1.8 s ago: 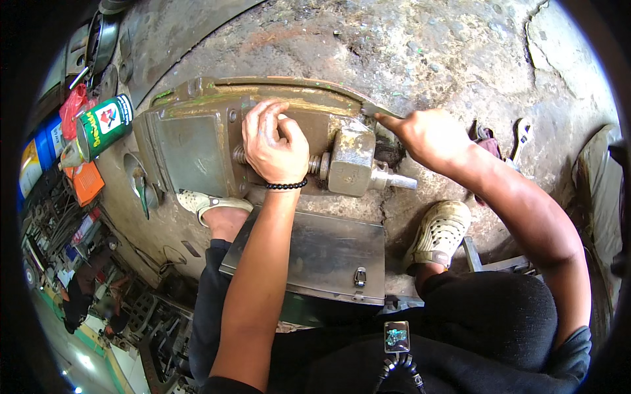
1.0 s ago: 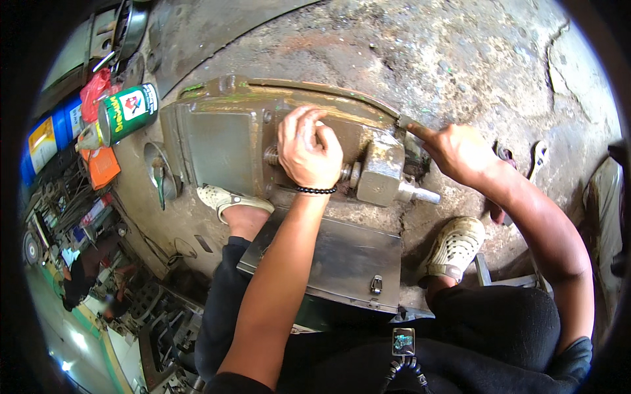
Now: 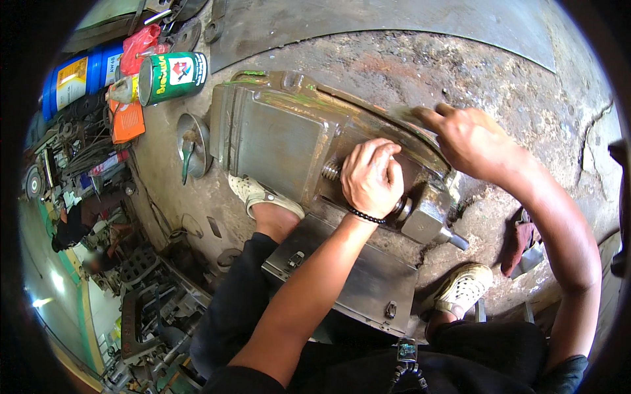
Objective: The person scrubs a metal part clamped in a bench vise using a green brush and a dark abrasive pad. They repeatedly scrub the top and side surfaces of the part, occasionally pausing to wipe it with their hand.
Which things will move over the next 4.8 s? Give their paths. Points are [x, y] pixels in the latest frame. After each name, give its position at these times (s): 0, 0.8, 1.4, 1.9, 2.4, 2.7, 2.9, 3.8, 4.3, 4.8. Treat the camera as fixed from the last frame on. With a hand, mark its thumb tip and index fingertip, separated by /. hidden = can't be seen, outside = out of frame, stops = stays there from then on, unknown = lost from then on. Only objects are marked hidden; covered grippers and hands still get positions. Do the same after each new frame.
flat metal scraper blade: [422, 120] [354, 88] [332, 95] [338, 92] [335, 92] [335, 91] [333, 92] [326, 86] [283, 70] [285, 69]
left hand: [386, 158]/[394, 149] [395, 165]/[401, 156] [400, 167]/[403, 156] [412, 173]/[412, 156] [410, 171]/[409, 156] [411, 171]/[410, 157] [411, 171]/[410, 157] [412, 173]/[409, 159] [419, 174]/[417, 161] [423, 177]/[421, 162]
right hand: [446, 134]/[420, 107] [379, 85]/[349, 73] [353, 100]/[349, 98] [359, 101]/[345, 93] [355, 102]/[347, 95] [355, 101]/[341, 90] [355, 103]/[342, 93] [344, 95]/[332, 88] [300, 74]/[305, 74] [306, 71]/[310, 72]

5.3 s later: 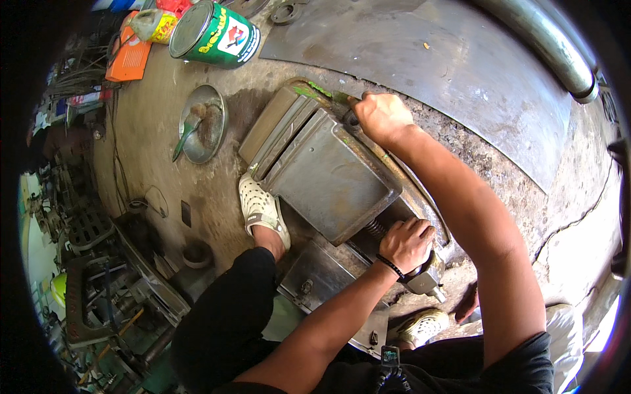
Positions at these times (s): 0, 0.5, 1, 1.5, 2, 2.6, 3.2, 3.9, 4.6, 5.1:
flat metal scraper blade: [346, 98] [338, 97] [338, 97] [331, 93] [333, 94] [332, 92] [335, 87] [327, 87] [313, 80] [454, 162]
right hand: [365, 115]/[365, 117] [358, 112]/[350, 107] [356, 112]/[355, 112] [351, 105]/[348, 104] [356, 107]/[350, 104] [354, 102]/[344, 96] [351, 98]/[341, 90] [349, 102]/[341, 97] [329, 92]/[328, 90] [457, 175]/[458, 153]

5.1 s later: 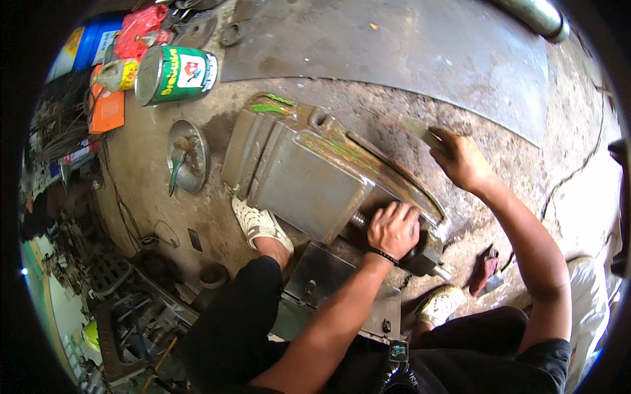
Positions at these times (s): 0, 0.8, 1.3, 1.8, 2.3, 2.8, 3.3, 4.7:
flat metal scraper blade: [428, 137] [425, 190] [501, 267] [491, 193] [390, 138] [464, 183] [396, 143] [457, 185]
left hand: [414, 220]/[415, 211] [412, 212]/[416, 206] [419, 209]/[423, 199] [405, 208]/[409, 201] [401, 211]/[407, 204] [402, 213]/[408, 205] [399, 211]/[406, 204] [404, 214]/[409, 208]
right hand: [434, 150]/[431, 127] [433, 213]/[430, 197] [513, 291]/[511, 271] [506, 203]/[487, 190] [417, 141]/[410, 135] [491, 190]/[474, 179] [419, 137]/[418, 136] [469, 200]/[464, 192]

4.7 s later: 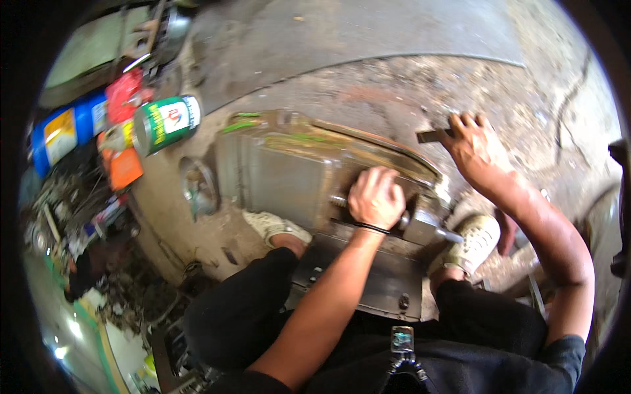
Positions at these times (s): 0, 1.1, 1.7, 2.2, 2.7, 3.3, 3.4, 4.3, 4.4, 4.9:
flat metal scraper blade: [436, 136] [508, 80] [309, 137] [307, 187] stops
green-handled paintbrush: [193, 195] [193, 195] [195, 196] [197, 197] [154, 188] [364, 36] [365, 39] [430, 120] [458, 136] [325, 92]
left hand: [390, 183]/[393, 175] [403, 182]/[401, 174] [175, 153]/[176, 147] [199, 207]/[199, 209] [156, 201]/[152, 201] [353, 18]/[345, 18] [355, 32]/[345, 28] [300, 166]/[280, 149] stops
right hand: [454, 148]/[447, 141] [514, 85]/[513, 65] [350, 143]/[312, 133] [321, 188]/[303, 163] [257, 144]/[236, 120] [353, 58]/[370, 38] [384, 57]/[390, 47] [417, 135]/[418, 130] [446, 151]/[446, 145] [322, 108]/[332, 96]

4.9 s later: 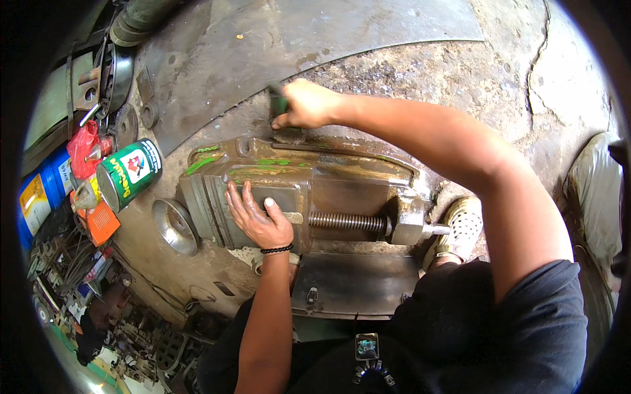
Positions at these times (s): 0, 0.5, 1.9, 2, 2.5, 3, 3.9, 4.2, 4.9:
green-handled paintbrush: [280, 110] [454, 152] [461, 190] [453, 191] [452, 206] [455, 197] [448, 278] [419, 248] [417, 250]
left hand: [269, 197]/[246, 181] [262, 196]/[241, 181] [244, 176]/[230, 161] [242, 174]/[229, 161] [242, 174]/[227, 162] [248, 177]/[232, 165] [244, 174]/[231, 161] [245, 175]/[232, 162] [250, 175]/[234, 161]
right hand: [280, 129]/[288, 113] [446, 167]/[440, 155] [443, 178]/[442, 167] [438, 184]/[439, 174] [433, 195]/[433, 186] [446, 192]/[443, 179] [450, 288]/[445, 280] [420, 255]/[419, 245] [421, 256]/[415, 247]

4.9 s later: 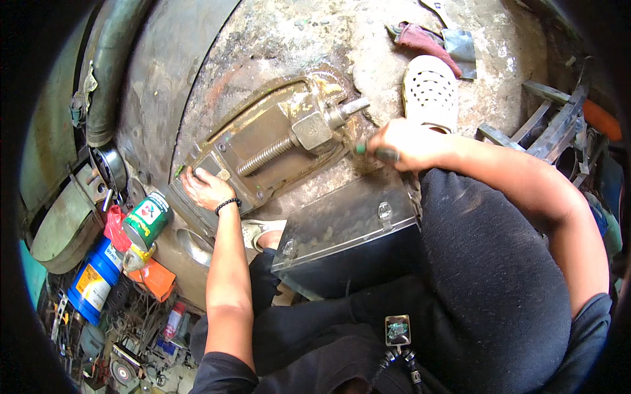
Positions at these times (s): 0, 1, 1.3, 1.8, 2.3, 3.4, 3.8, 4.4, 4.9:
heavy metal machine vise: [248, 156] [248, 156] [248, 156] [248, 156] [243, 162] [221, 144] [220, 132] stops
green-handled paintbrush: [373, 151] [347, 177] [350, 178] [348, 179] [355, 195] [315, 144] outside [313, 16] [311, 105]
left hand: [199, 169]/[189, 167] [200, 167]/[190, 167] [204, 166]/[192, 166] [230, 146]/[216, 137] [399, 111]/[376, 121] [263, 9]/[259, 16] [184, 116]/[171, 107] [208, 171]/[189, 165] [209, 169]/[191, 163]
right hand: [381, 154]/[367, 148] [356, 180]/[356, 177] [364, 183]/[353, 179] [369, 183]/[345, 178] [365, 201]/[347, 196] [320, 152]/[308, 144] [317, 1]/outside [303, 17]/[308, 14] [303, 102]/[307, 105]

